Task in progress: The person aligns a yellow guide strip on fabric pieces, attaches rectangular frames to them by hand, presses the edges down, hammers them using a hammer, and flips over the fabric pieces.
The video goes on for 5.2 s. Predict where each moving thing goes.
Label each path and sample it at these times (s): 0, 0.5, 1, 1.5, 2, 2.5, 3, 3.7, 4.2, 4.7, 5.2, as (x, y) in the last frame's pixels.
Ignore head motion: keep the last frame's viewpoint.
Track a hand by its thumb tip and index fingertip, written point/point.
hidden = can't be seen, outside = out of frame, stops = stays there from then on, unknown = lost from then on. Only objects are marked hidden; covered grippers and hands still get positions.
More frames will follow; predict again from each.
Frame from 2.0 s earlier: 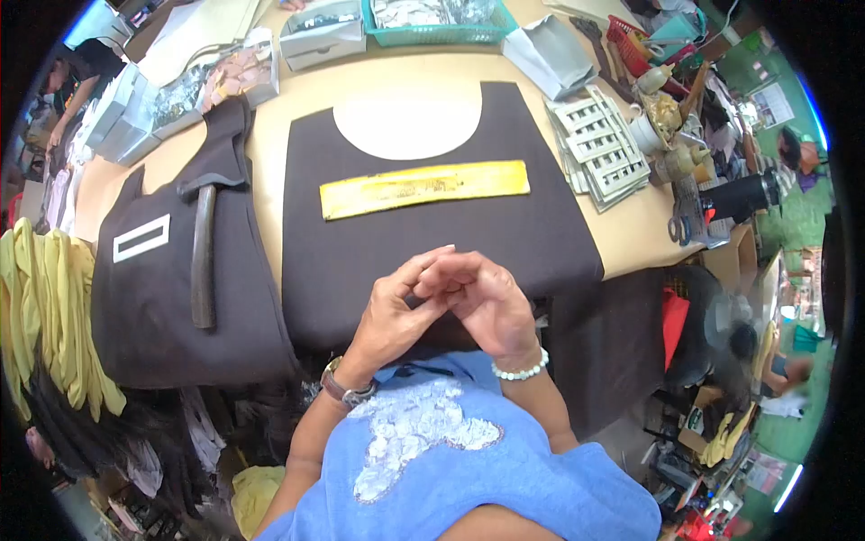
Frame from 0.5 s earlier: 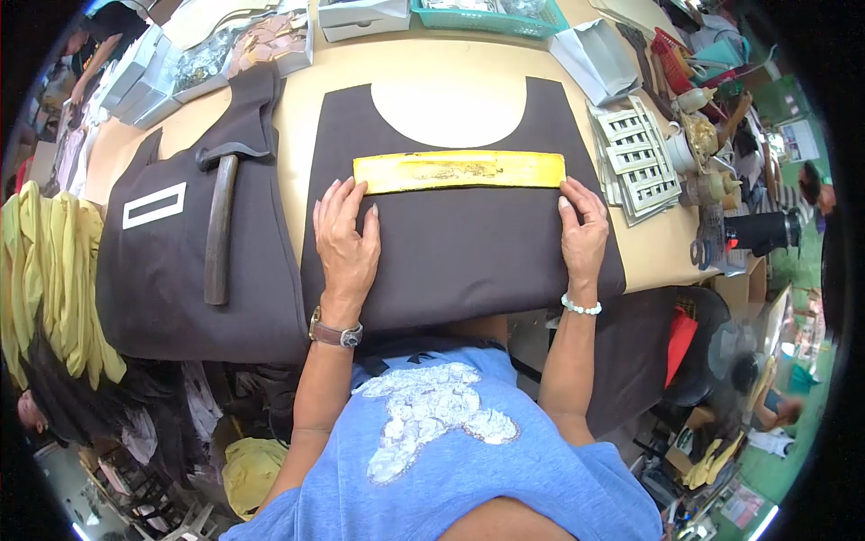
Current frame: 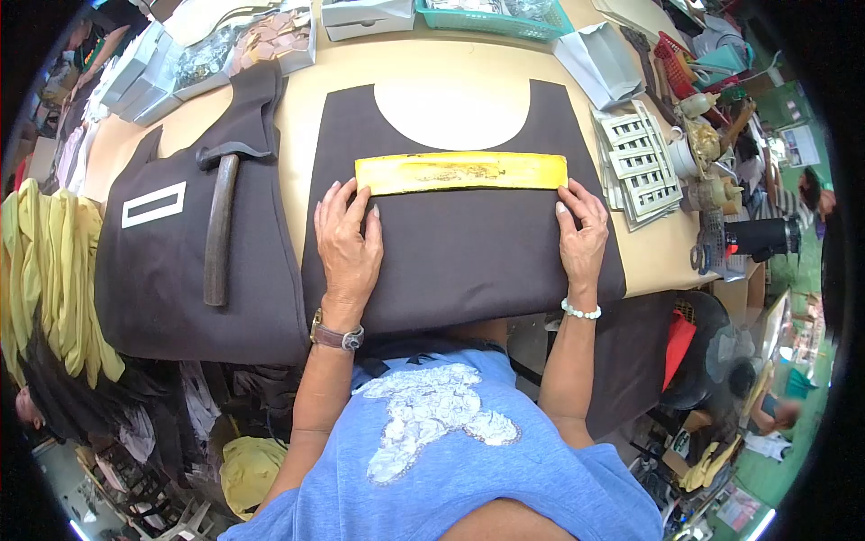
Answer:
white rectangular frame: hidden hidden hidden hidden hidden hidden hidden hidden hidden (685, 127) (474, 208)
right hand: (560, 207)/(561, 189) (559, 207)/(560, 189) (558, 208)/(560, 189) (559, 207)/(562, 189) (555, 207)/(559, 189) (557, 206)/(560, 189) (555, 201)/(558, 191) (545, 187)/(549, 171) (670, 176)/(675, 170) (701, 173)/(706, 156) (537, 205)/(552, 174)

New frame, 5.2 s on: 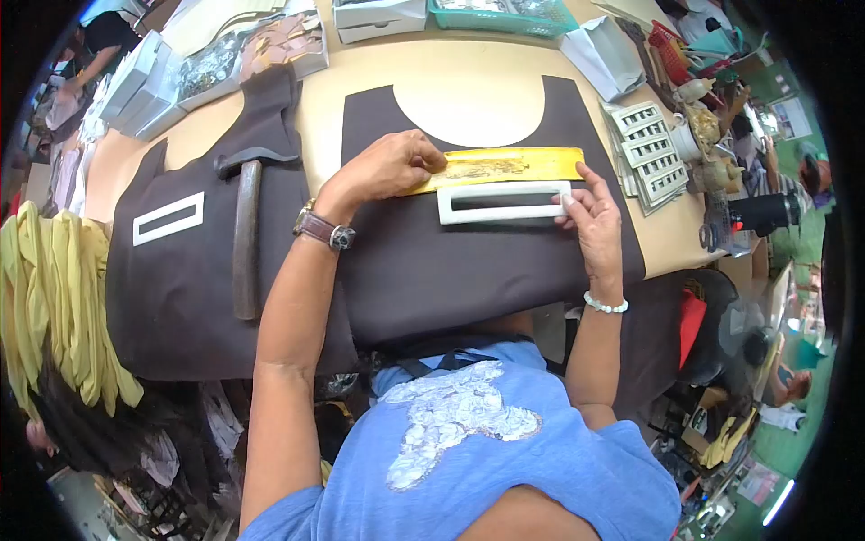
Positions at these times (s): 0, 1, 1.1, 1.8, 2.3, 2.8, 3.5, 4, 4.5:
left hand: (427, 173)/(440, 165) (437, 199)/(439, 164) (437, 200)/(441, 166) (440, 200)/(444, 166) (439, 195)/(449, 176) (412, 235)/(444, 209) (406, 229)/(443, 209) (406, 233)/(451, 214) (409, 235)/(449, 215)
right hand: (564, 197)/(575, 166) (556, 193)/(568, 169) (557, 193)/(572, 169) (558, 196)/(579, 174) (559, 203)/(554, 194) (446, 230)/(451, 190) (534, 216)/(539, 178) (538, 206)/(563, 175) (559, 227)/(561, 205)

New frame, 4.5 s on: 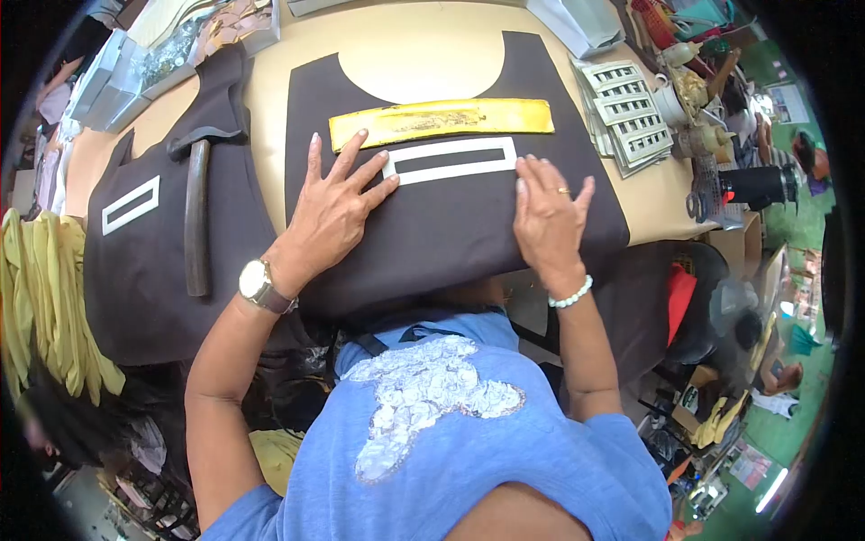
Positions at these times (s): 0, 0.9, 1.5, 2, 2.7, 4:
yellow guide strip: (441, 119) (432, 44) stops
dark brown fabric piece: (451, 211) (451, 211) (370, 274) (115, 452) (176, 283) (160, 279)
white rectangular frame: (450, 160) (450, 160) (332, 247) (74, 486) (128, 215) (131, 211)
hammer: (196, 206) (196, 206) (196, 206) (196, 206) hidden (249, 76)
left hand: (352, 200)/(394, 177) (358, 212)/(320, 177) (249, 356)/(227, 325) unknown
right hand: (520, 187)/(522, 164) (485, 48)/(498, 26) (537, 194)/(535, 148) (155, 497)/(83, 415) (195, 189)/(212, 128) (220, 72)/(255, 14)

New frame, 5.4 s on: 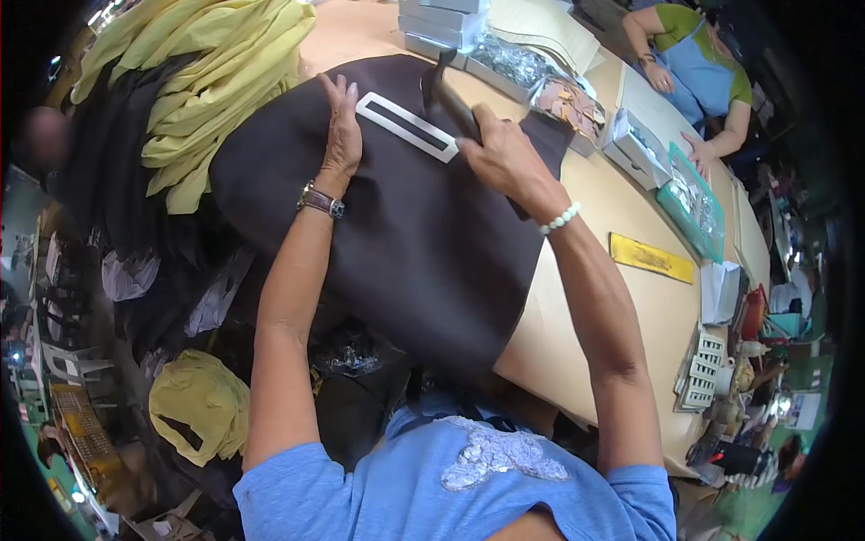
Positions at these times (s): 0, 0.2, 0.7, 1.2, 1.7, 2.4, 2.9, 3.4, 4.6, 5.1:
hammer: (466, 124) (398, 113) (382, 106) (520, 180) (507, 201) stops
dark brown fabric piece: hidden hidden hidden (640, 470) (640, 470) (640, 470) (661, 507) (702, 432) (659, 406) (666, 383)
left hand: (350, 87)/(317, 75) (320, 89)/(297, 86) (281, 99)/(290, 94) (424, 143)/(428, 110) (424, 143)/(429, 117) (579, 297)/(605, 257) (574, 277)/(576, 234) (617, 456)/(655, 362) (617, 380)/(645, 342) (594, 422)/(613, 382)
right hand: (464, 139)/(476, 125) (406, 128)/(417, 115) (390, 123)/(399, 111) (513, 151)/(508, 165) (479, 294)/(502, 251) (628, 454)/(638, 458) (634, 496)/(626, 485) (725, 409)/(734, 395) (619, 384)/(648, 381) (665, 306)/(674, 292)

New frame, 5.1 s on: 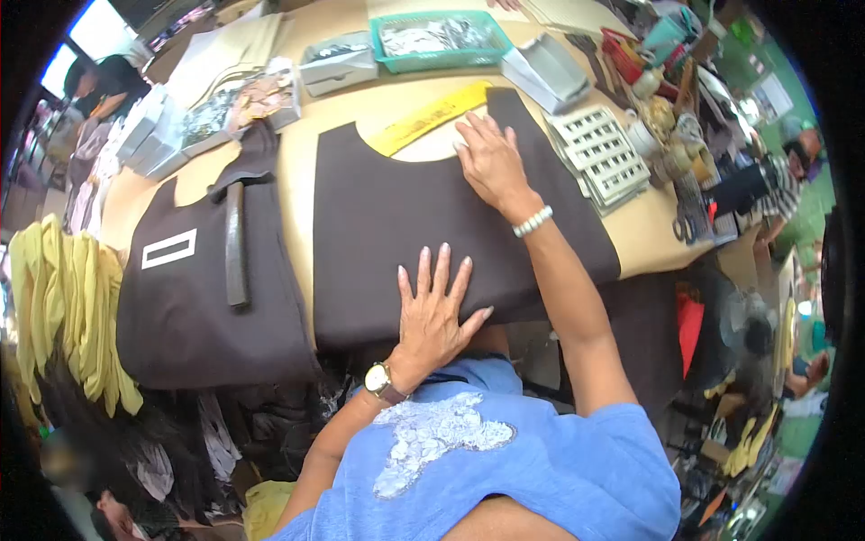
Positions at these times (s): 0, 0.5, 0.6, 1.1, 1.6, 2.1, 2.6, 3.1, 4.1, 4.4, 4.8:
yellow guide strip: (431, 116) (413, 131) (401, 102) (406, 151) (425, 196) (423, 183) stops
dark brown fabric piece: (446, 233) (429, 241) stops
left hand: (485, 312)/(465, 261) (480, 317)/(459, 266) (480, 316)/(457, 265) (480, 316)/(457, 265) (377, 243)/(347, 215) (366, 235)/(347, 212) (368, 235)/(348, 208) (369, 235)/(350, 210) (398, 239)/(381, 208) stops
right hand: (456, 147)/(459, 125) (419, 127)/(414, 114) (408, 101)/(408, 93) (400, 127)/(388, 122) (527, 194)/(536, 173) (518, 206)/(518, 182) (512, 204)/(515, 178) unknown

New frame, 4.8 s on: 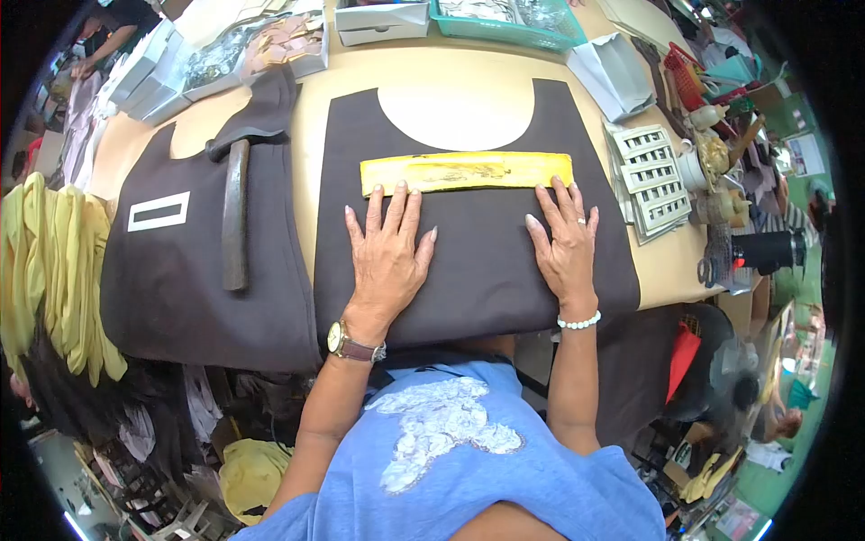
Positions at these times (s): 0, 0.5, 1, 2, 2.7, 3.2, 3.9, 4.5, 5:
yellow guide strip: (468, 170) (469, 170) (465, 170) (470, 171) (468, 171) (471, 169) (488, 171) stops
white rectangular frame: hidden hidden hidden hidden hidden hidden hidden (668, 205) (699, 204)
left hand: (429, 235)/(414, 191) (430, 233)/(413, 189) (445, 225)/(421, 185) (444, 221)/(426, 184) (442, 196)/(437, 176) (439, 211)/(444, 173) (420, 183)/(445, 171) (416, 180)/(415, 169) (416, 182)/(415, 169)
right hand: (527, 219)/(539, 188) (526, 221)/(540, 188) (523, 223)/(540, 187) (523, 221)/(543, 188) (524, 206)/(545, 187) (525, 213)/(545, 187) (581, 198)/(593, 186) (640, 203)/(656, 214) (675, 227)/(683, 224)

